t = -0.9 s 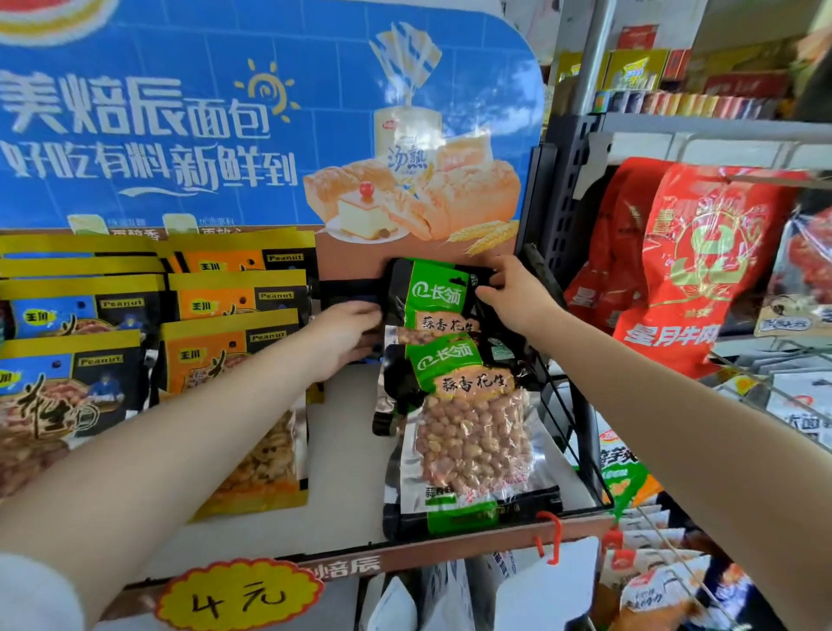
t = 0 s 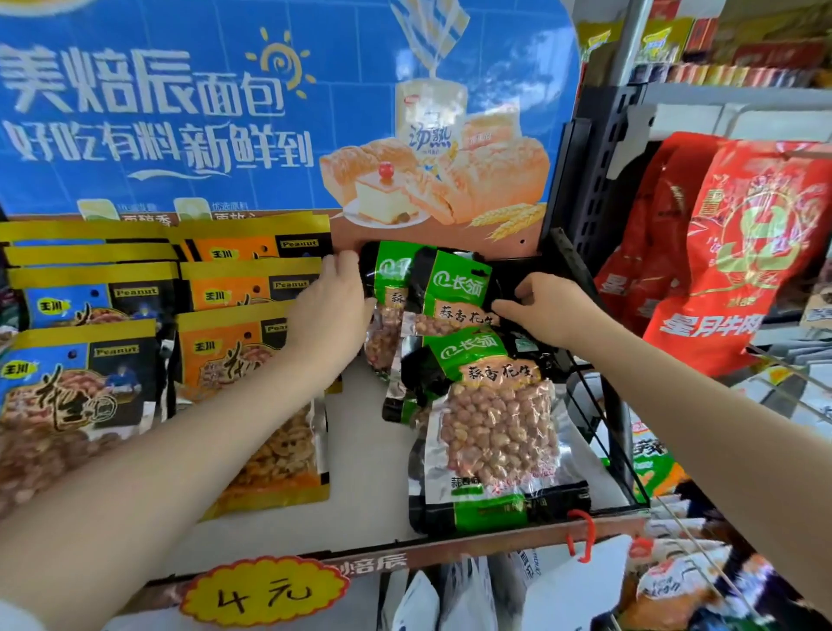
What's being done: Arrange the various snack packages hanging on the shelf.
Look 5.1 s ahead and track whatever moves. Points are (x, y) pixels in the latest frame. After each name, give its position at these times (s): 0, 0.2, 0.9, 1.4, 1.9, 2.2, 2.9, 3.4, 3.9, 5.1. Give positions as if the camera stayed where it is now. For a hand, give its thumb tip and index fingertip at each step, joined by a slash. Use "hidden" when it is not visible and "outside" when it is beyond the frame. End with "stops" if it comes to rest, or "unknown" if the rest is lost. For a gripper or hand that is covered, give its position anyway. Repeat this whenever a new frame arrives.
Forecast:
green and black peanut packet: (491, 429) (492, 426) (442, 403) (437, 418) (432, 415) (430, 422) (458, 404) (465, 421) (465, 423) (474, 423)
green and black peanut packet: hidden hidden hidden hidden hidden hidden (449, 303) (451, 328) (448, 317) (459, 317)
green and black peanut packet: (452, 310) (452, 305) (452, 305) (452, 305) (452, 305) (452, 305) (449, 269) (455, 274) (455, 274) (424, 277)
green and black peanut packet: (390, 302) (392, 284) (392, 284) (392, 284) (392, 284) (392, 284) (392, 284) (392, 284) (392, 284) (379, 309)
left hand: (370, 294)/(351, 269) (419, 330)/(424, 322) (392, 307)/(385, 319) (383, 333)/(357, 363) (406, 352)/(393, 347) (406, 361)/(389, 375) (438, 378)/(393, 305) (443, 389)/(387, 330) (389, 350)/(381, 348) (387, 387)/(386, 395)
right hand: (491, 298)/(518, 310) (481, 324)/(493, 333) (445, 290)/(445, 298) (467, 337)/(481, 357) (477, 372)/(487, 362) (467, 368)/(469, 376) (492, 311)/(516, 258) (476, 310)/(487, 325) (461, 272)/(464, 281) (444, 272)/(447, 283)

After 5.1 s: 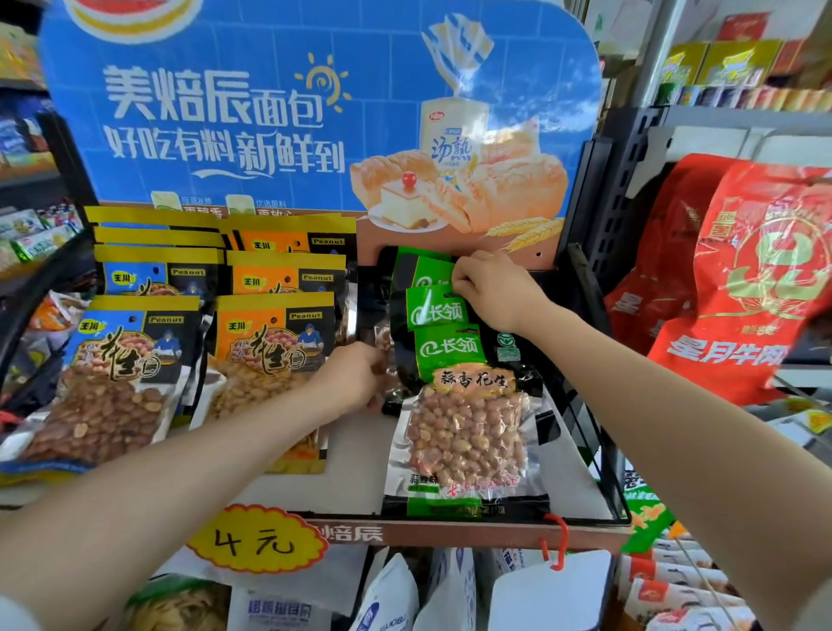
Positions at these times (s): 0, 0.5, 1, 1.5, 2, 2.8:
green and black peanut packet: (435, 280) (458, 288) stops
green and black peanut packet: (391, 306) (404, 295) (428, 268) (439, 267) (431, 266) (446, 258)
left hand: (393, 380)/(390, 387) (392, 374)/(396, 377) (395, 342)/(417, 354) (401, 296)/(397, 299) (408, 299)/(417, 299) (395, 289)/(398, 287)
right hand: (456, 277)/(460, 288) (478, 276)/(500, 250) (497, 272)/(518, 270) (505, 275)/(498, 280) (499, 278)/(486, 274) (479, 248)/(477, 257)

